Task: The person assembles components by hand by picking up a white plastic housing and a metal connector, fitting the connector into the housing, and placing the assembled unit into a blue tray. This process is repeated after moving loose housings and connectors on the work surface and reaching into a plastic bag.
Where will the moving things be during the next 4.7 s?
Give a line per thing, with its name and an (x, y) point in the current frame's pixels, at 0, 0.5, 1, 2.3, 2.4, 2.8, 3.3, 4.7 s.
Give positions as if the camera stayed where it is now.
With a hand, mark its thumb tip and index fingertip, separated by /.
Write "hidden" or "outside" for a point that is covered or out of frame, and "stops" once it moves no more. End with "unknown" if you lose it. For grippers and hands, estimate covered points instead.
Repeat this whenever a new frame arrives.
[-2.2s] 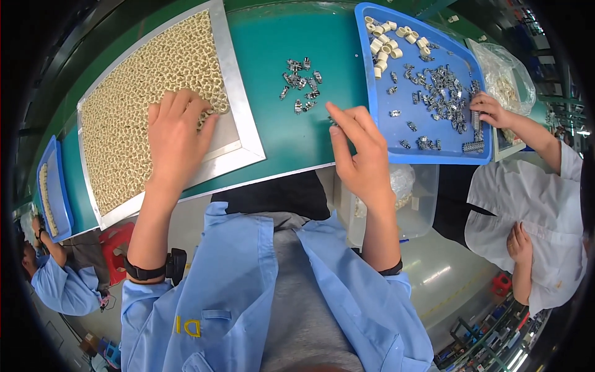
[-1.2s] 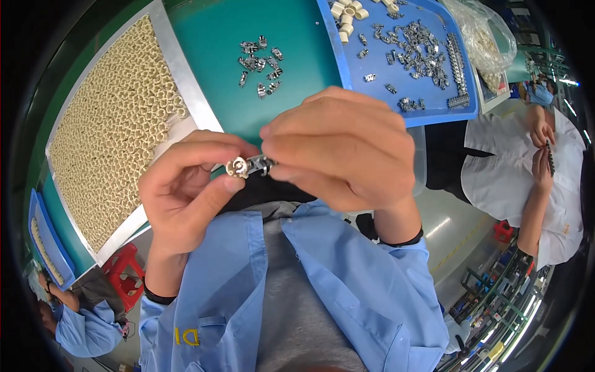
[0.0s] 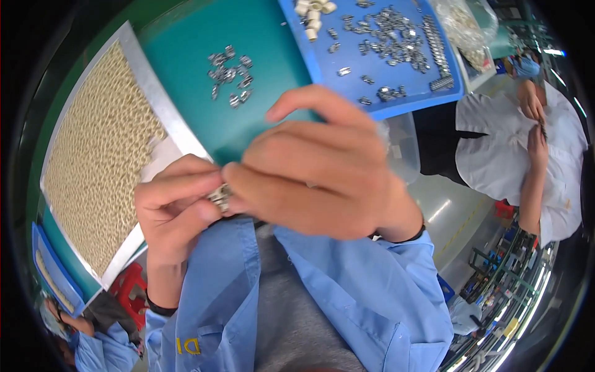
cream slotted plastic housing: (218, 198) (215, 146) (224, 147) (231, 171) (228, 159) hidden hidden hidden
small metal connector: (225, 192) (216, 141) (228, 143) hidden hidden hidden hidden hidden
white cylindrical plastic sleeve: hidden hidden (334, 11) (247, 164) (242, 155) (239, 103) outside hidden
left hand: (218, 215)/(219, 181) (208, 157)/(214, 126) (220, 159)/(219, 129) (235, 183)/(230, 150) (235, 173)/(228, 138) (236, 123)/(237, 94) outside (160, 150)/(153, 142)
right hand: (246, 193)/(259, 184) (339, 28)/(329, 13) (340, 17)/(334, 8) (260, 169)/(235, 145) (255, 164)/(232, 138) (254, 117)/(240, 76) (365, 43)/(366, 32) (322, 95)/(318, 81)

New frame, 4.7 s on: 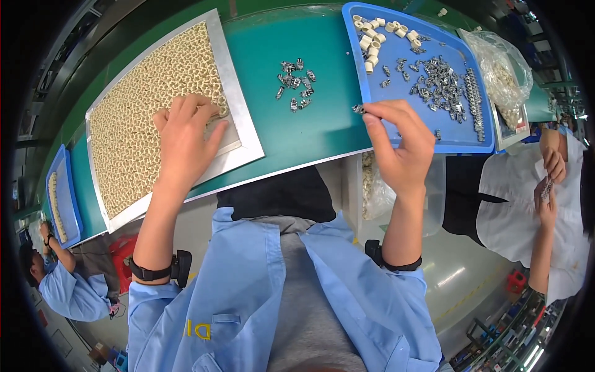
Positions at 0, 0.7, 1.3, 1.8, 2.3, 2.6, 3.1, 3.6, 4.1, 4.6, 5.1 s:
cream slotted plastic housing: hidden (218, 121) (243, 154) (251, 153) (255, 133) (247, 123) (251, 121) (282, 136) (286, 139) hidden hidden
small metal connector: (358, 109) (315, 122) (247, 155) (253, 141) (257, 131) (244, 118) (247, 113) (291, 134) (293, 138) hidden hidden
white cylindrical plastic sleeve: (369, 67) (369, 67) (369, 67) (369, 67) (369, 67) (372, 72) (387, 70) (323, 120) (304, 131) (301, 125) (357, 71)
left hand: (219, 125)/(215, 115) (220, 128)/(218, 116) (241, 158)/(230, 138) (248, 161)/(242, 139) (254, 142)/(252, 121) (240, 129)/(241, 105) (240, 126)/(248, 98) (282, 145)/(280, 120) (279, 145)/(281, 123) (286, 141)/(290, 118) (337, 85)/(343, 70)
right hand: (370, 117)/(369, 104) (326, 131)/(320, 115) (266, 172)/(263, 155) (268, 166)/(266, 153) (337, 105)/(326, 82) (380, 74)/(371, 62) (390, 76)/(387, 65) (331, 130)/(323, 106) (312, 135)/(314, 127) (305, 128)/(310, 124) (360, 77)/(366, 87)

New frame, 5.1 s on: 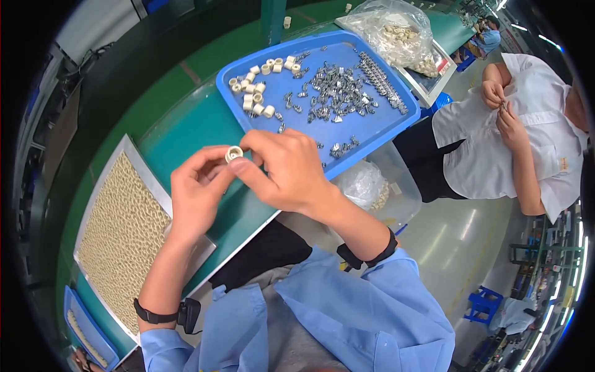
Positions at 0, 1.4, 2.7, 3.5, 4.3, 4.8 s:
white cylindrical plastic sleeve: (234, 154) (239, 43) hidden hidden hidden hidden
cream slotted plastic housing: hidden hidden (187, 252) (222, 243) stops
small metal connector: hidden hidden (257, 203) (233, 223) (244, 226) (231, 243)
left hand: (233, 167)/(232, 151) (170, 41)/(163, 25) (191, 257)/(183, 253) (227, 254)/(216, 230) (231, 245)/(220, 229) (228, 245)/(216, 233)
right hand: (240, 157)/(253, 158) (302, 104)/(300, 103) (258, 192)/(253, 192) (244, 223)/(233, 219) (256, 221)/(244, 211) (246, 236)/(234, 233)

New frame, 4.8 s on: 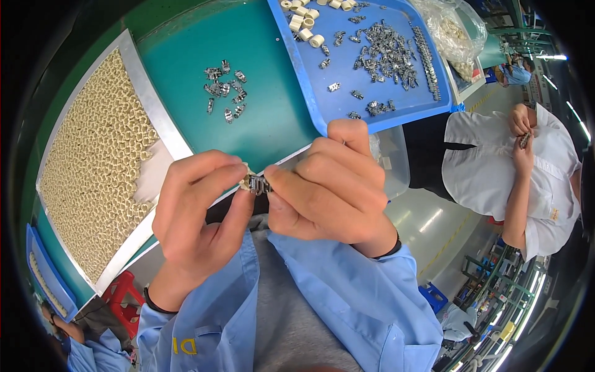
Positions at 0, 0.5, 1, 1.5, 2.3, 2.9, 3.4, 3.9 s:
cream slotted plastic housing: (246, 181) (244, 177) (239, 159) (275, 160) (287, 168) (277, 179) hidden hidden
small metal connector: (259, 184) (247, 173) (243, 157) (285, 153) hidden hidden hidden hidden
white cylindrical plastic sleeve: hidden hidden (292, 151) (310, 133) (295, 164) (284, 144) (276, 129) (253, 6)
left hand: (243, 184)/(238, 166) (243, 179)/(239, 160) (245, 169)/(240, 147) (277, 167)/(273, 145) (276, 169)/(278, 156) (279, 184)/(278, 169) (268, 149)/(271, 125) (253, 23)/(250, 16)
right hand: (282, 178)/(271, 170) (289, 177)/(267, 161) (297, 150)/(283, 145) (330, 112)/(323, 125) (295, 125)/(317, 153) (280, 122)/(309, 159) (241, 112)/(283, 122) (361, 39)/(358, 39)

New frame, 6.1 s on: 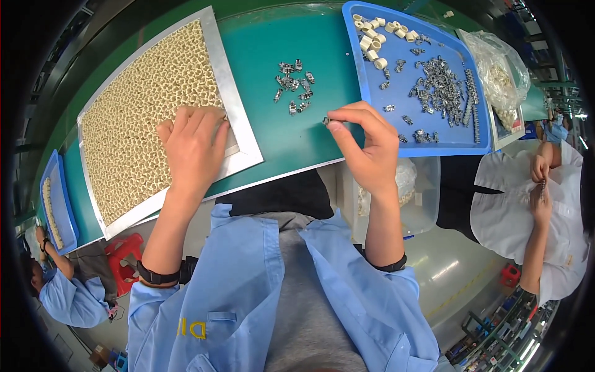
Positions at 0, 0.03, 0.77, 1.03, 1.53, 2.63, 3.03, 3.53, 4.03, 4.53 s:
cream slotted plastic housing: hidden hidden (262, 166) (268, 172) (274, 182) (286, 186) (270, 153) (278, 134) (306, 137) (306, 152)
small metal connector: (326, 121) (327, 121) (291, 164) (284, 173) (284, 181) (291, 180) (273, 149) (281, 132) (318, 135) hidden
white cylindrical plastic sleeve: (380, 63) (380, 63) (380, 63) (380, 63) (380, 63) (380, 63) (380, 63) (382, 62) (337, 133) (325, 145)
left hand: (224, 126)/(222, 118) (224, 127)/(222, 118) (257, 175)/(257, 150) (261, 180)/(260, 156) (271, 191)/(267, 168) (285, 200)/(284, 172) (268, 166)/(276, 138) (271, 148)/(282, 121) (299, 156)/(308, 122) (299, 165)/(310, 136)
right hand: (335, 125)/(333, 116) (335, 125)/(333, 116) (301, 171)/(307, 160) (290, 184)/(299, 175) (296, 189)/(306, 185) (301, 184)/(305, 181) (389, 74)/(388, 61) (383, 64)/(384, 53) (335, 145)/(338, 113) (319, 153)/(328, 129)

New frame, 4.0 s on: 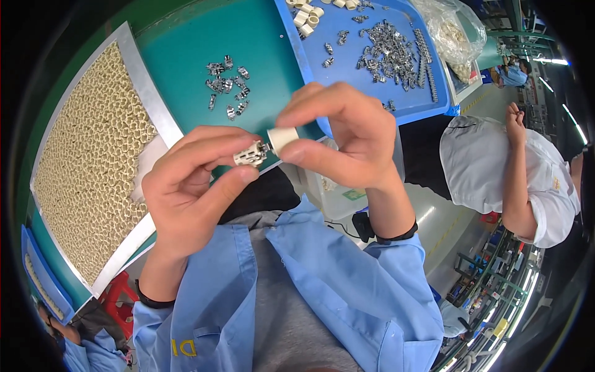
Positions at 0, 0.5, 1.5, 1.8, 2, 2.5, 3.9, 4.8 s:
cream slotted plastic housing: (248, 155) (252, 171) (262, 141) hidden hidden hidden hidden hidden
white cylindrical plastic sleeve: (283, 140) (268, 164) (297, 142) (275, 138) (285, 123) outside hidden hidden
left hand: (246, 177)/(246, 139) (248, 186)/(253, 154) (257, 157)/(266, 131) (256, 149)/(265, 129) (259, 142)/(267, 124) (256, 16)/(258, 9) (171, 30)/(171, 16) (142, 154)/(138, 144)
right hand: (283, 156)/(278, 119) (266, 173)/(270, 144) (284, 148)/(284, 124) (270, 139)/(266, 123) (274, 131)/(269, 115) (358, 50)/(350, 33) (342, 51)/(339, 37) (262, 123)/(255, 108)

